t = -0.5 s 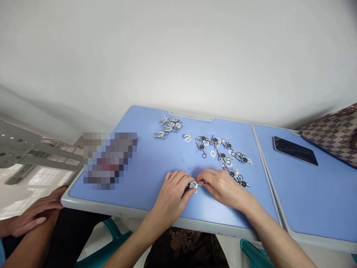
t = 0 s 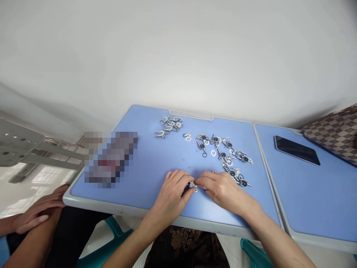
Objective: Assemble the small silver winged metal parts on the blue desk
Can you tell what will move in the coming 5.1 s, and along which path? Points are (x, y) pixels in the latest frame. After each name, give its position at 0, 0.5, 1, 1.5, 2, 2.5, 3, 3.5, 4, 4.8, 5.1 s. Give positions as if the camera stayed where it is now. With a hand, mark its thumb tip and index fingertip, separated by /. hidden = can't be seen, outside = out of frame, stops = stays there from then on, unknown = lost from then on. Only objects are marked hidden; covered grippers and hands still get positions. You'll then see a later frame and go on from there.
thin small screwdriver: hidden (223, 166) (210, 180) (205, 179) hidden hidden hidden hidden hidden hidden hidden
right hand: (204, 181)/(196, 184) (220, 170)/(212, 174) (214, 173)/(208, 176) (208, 175)/(202, 178) (201, 183)/(191, 173) (203, 177)/(197, 172) (204, 176)/(196, 169) (203, 175)/(206, 173) (205, 181)/(194, 174) (207, 179)/(194, 171) (203, 180)/(201, 176)

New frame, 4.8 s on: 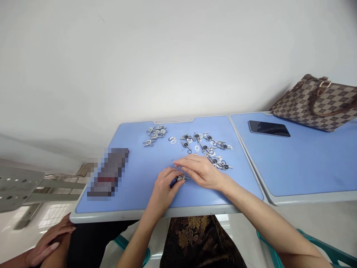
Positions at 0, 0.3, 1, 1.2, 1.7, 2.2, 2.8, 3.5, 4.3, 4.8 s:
right hand: (183, 169)/(173, 165) (180, 171)/(180, 168) (186, 168)/(174, 164) (181, 169)/(182, 170) (181, 172)/(171, 165) (181, 170)/(182, 170) (184, 171)/(173, 162) (183, 171)/(182, 172) (181, 174)/(184, 172) (185, 169)/(179, 170)

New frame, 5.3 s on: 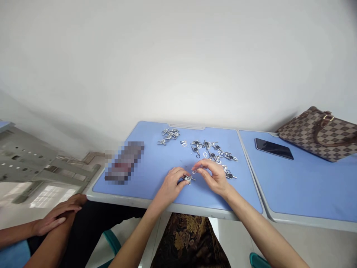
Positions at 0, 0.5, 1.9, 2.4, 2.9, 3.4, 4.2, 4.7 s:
silver winged metal part: (188, 178) (187, 178) (184, 176) (170, 146) (171, 141) stops
silver winged metal part: (195, 150) (195, 150) (195, 150) (195, 150) (195, 150) (195, 149) (193, 175) (193, 174)
thin small screwdriver: (193, 173) hidden (201, 166) (216, 152) (219, 150) hidden hidden hidden
left hand: (189, 180)/(190, 178) (190, 180)/(190, 178) (185, 177)/(188, 173) (170, 148)/(173, 146) (168, 145)/(172, 141) (167, 145)/(173, 143) (173, 147)/(177, 147) (180, 145)/(184, 144)
right hand: (198, 169)/(194, 169) (193, 173)/(188, 174) (212, 159)/(212, 157) (224, 148)/(224, 147) (225, 148)/(221, 145) (198, 151)/(200, 152) (198, 174)/(198, 177) (209, 154)/(209, 159)

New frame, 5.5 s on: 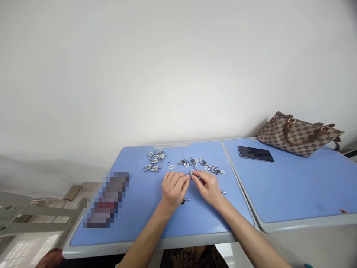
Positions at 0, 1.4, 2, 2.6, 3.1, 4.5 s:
left hand: (187, 177)/(189, 179) (182, 205)/(182, 202) (182, 204)/(182, 200) (167, 187)/(169, 185) (174, 189)/(175, 191) (171, 179)/(174, 180)
right hand: (193, 177)/(190, 176) (188, 200)/(186, 200) (192, 186)/(191, 188) (196, 177)/(195, 179) (197, 177)/(195, 178) (189, 178)/(187, 179)

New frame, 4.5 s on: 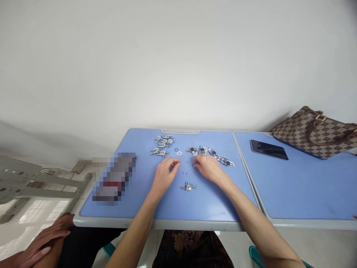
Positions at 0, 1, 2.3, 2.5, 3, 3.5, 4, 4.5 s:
black rubber ring: (195, 164) (185, 169) (188, 187) hidden hidden hidden hidden hidden
left hand: (179, 164)/(181, 165) (184, 167)/(183, 173) (188, 190)/(188, 188) (189, 190)/(188, 187) (190, 190)/(190, 188) (178, 176)/(179, 179) (178, 156)/(181, 153) (178, 155)/(179, 153)
right hand: (196, 165)/(194, 166) (188, 171)/(186, 168) (192, 189)/(188, 183) (198, 185)/(194, 181) (198, 189)/(199, 192) (201, 156)/(200, 158) (206, 158)/(204, 160) (205, 159)/(204, 162)

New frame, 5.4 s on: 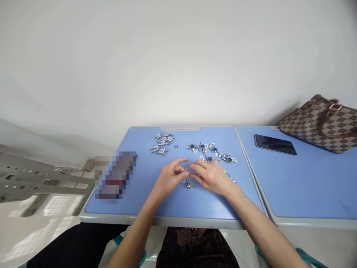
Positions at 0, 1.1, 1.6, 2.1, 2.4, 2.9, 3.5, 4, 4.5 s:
white oval gasket: (186, 170) (194, 186) (190, 185) (190, 186) (189, 186) (189, 188) (186, 190) stops
left hand: (188, 171)/(188, 161) (188, 189)/(190, 184) (188, 188)/(189, 187) (191, 192)/(190, 186) (190, 188)/(190, 188) (189, 188)/(190, 188) (186, 191)/(187, 190) stops
right hand: (192, 173)/(190, 168) (198, 190)/(196, 186) (193, 188)/(191, 185) (196, 189)/(196, 187) (196, 189)/(199, 191) (194, 190)/(197, 193) (195, 169)/(194, 169) (188, 170)/(189, 173) (190, 171)/(190, 171)

